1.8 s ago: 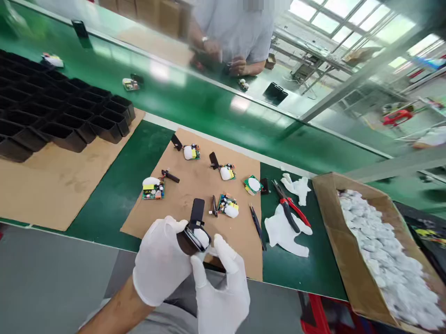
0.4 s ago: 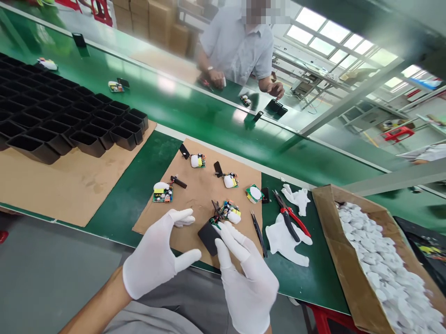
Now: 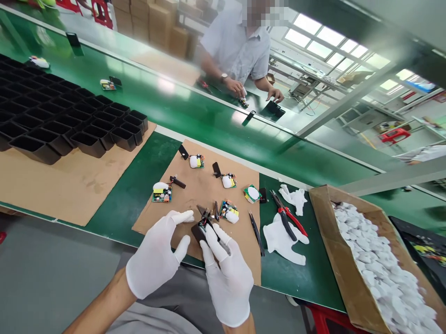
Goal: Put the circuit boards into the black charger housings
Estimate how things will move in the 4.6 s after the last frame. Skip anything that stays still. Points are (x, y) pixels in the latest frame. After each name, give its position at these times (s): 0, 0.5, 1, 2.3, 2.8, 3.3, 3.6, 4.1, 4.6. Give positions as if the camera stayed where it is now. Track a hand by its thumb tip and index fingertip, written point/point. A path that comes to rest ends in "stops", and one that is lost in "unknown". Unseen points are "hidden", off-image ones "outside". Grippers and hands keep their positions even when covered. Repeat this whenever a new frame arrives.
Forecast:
black charger housing with board and plug cap: (202, 232) (202, 231) (203, 232) (203, 234) (204, 228) (238, 241) (223, 239) (203, 227) (201, 224)
left hand: (183, 235)/(193, 217) (175, 222)/(181, 210) (192, 242)/(197, 220) (190, 228)/(200, 219) (188, 231)/(198, 218) (190, 234)/(193, 220) (185, 229)/(190, 219) (173, 222)/(181, 216) (178, 225)/(183, 217)
right hand: (209, 242)/(207, 226) (208, 242)/(205, 228) (209, 241)/(220, 223) (205, 243)/(204, 228) (207, 238)/(205, 223) (250, 247)/(233, 227) (219, 247)/(227, 232) (204, 235)/(199, 223) (205, 235)/(203, 220)

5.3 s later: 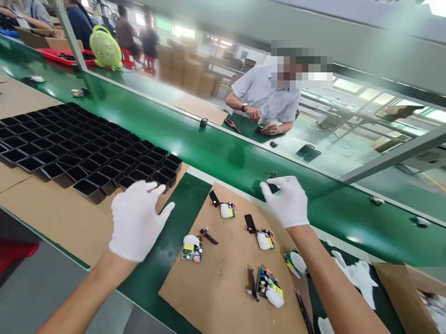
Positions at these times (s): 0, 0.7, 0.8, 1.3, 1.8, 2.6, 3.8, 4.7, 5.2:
black charger housing with board and plug cap: (272, 186) (258, 192) stops
black charger housing: (185, 240) (223, 312) (225, 311) (220, 310) (223, 322) (229, 323) outside outside outside
green circuit board with black plug cap: (228, 211) (287, 295) (287, 325) (251, 322) outside outside hidden hidden hidden
left hand: (168, 200)/(163, 189) (219, 325)/(224, 331) (212, 325)/(224, 303) (214, 322)/(224, 287) outside/(201, 319) outside/(221, 290) (215, 326)/(235, 299) outside outside
right hand: (263, 182)/(263, 183) (306, 298)/(272, 260) outside/(281, 289) outside/(249, 289) outside/(266, 308) outside/(264, 308) unknown

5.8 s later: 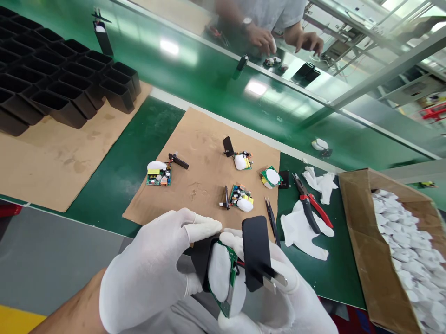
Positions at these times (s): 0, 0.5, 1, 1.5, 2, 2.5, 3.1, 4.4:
black charger housing: (203, 261) (204, 260) (203, 259) (204, 256) (206, 254) (183, 243) (207, 251) (194, 274)
green circuit board with black plug cap: (222, 274) (221, 272) (218, 268) (212, 260) (211, 257) (198, 247) hidden (218, 283)
left hand: (198, 256)/(223, 229) (198, 258)/(223, 233) (199, 257)/(221, 228) (196, 258)/(220, 233) (201, 259)/(218, 229) (174, 250)/(205, 228) (200, 259)/(214, 222) (205, 271)/(218, 238)
right hand: (217, 310)/(225, 258) (211, 302)/(244, 242) (220, 297)/(228, 247) (198, 271)/(209, 235) (217, 231)/(208, 237) (179, 264)/(194, 225) unknown

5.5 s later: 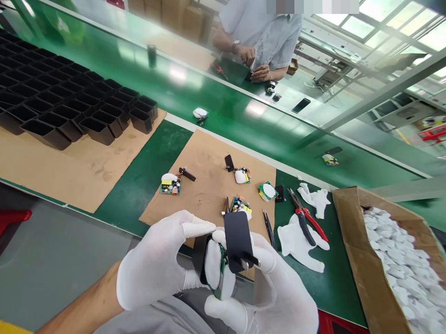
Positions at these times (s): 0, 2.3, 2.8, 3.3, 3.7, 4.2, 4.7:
black charger housing: (202, 258) (200, 217) (200, 217) (200, 217) (196, 219) (189, 227) (191, 220)
green circuit board with black plug cap: (216, 264) (203, 215) (203, 215) (203, 215) (204, 220) (221, 224) (212, 218)
right hand: (203, 303)/(224, 240) (237, 163)/(233, 185) unknown

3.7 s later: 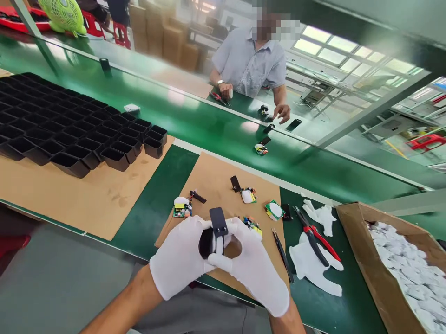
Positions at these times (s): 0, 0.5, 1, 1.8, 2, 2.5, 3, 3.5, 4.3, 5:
black charger housing: (208, 243) (203, 252) (206, 245) (199, 245) (199, 245) (198, 245) (198, 245) (200, 245) (203, 245) (255, 252)
green circuit board with black plug cap: (217, 244) (236, 250) (229, 245) (211, 240) (209, 237) (207, 237) (204, 238) (205, 245) (207, 244) (250, 229)
left hand: (215, 252)/(215, 236) (208, 264)/(206, 237) (207, 254)/(205, 225) (208, 254)/(206, 226) (209, 255)/(206, 226) (210, 257)/(206, 227) (210, 257)/(206, 227) (211, 255)/(208, 228) (202, 242)/(205, 229) (208, 266)/(198, 226)
right hand: (213, 254)/(213, 236) (231, 269)/(231, 231) (227, 267)/(225, 226) (206, 275)/(215, 237) (206, 265)/(214, 233) (204, 260)/(212, 236) (200, 258)/(206, 232) (201, 231)/(201, 226) (213, 254)/(211, 237) (260, 254)/(245, 231)

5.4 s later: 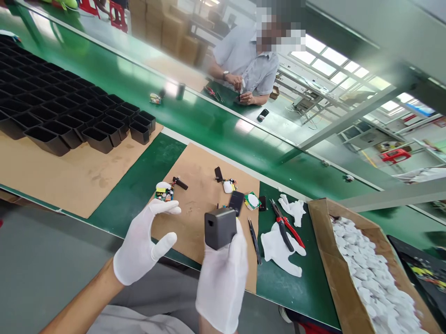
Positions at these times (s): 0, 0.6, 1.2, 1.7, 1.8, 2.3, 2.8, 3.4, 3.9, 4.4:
black charger housing: (220, 227) (190, 228) stops
green circuit board with black plug cap: (233, 213) (194, 221) (196, 228) (195, 220) (195, 219) (195, 221) (194, 220) (192, 224) stops
left hand: (177, 231)/(177, 205) (189, 228)/(190, 221) (195, 231)/(192, 216) (191, 228)/(193, 212) (192, 228)/(193, 212) (190, 224)/(193, 212) (185, 223)/(193, 213) (187, 226)/(192, 224) (194, 229)/(193, 222) (194, 231)/(194, 218)
right hand: (231, 236)/(231, 221) (188, 218)/(198, 197) (209, 215)/(198, 221) (200, 220)/(196, 216) (202, 225)/(197, 218) (200, 231)/(194, 223) (194, 231)/(193, 223) (196, 234)/(191, 229) (199, 229)/(198, 220) (201, 231)/(198, 224)

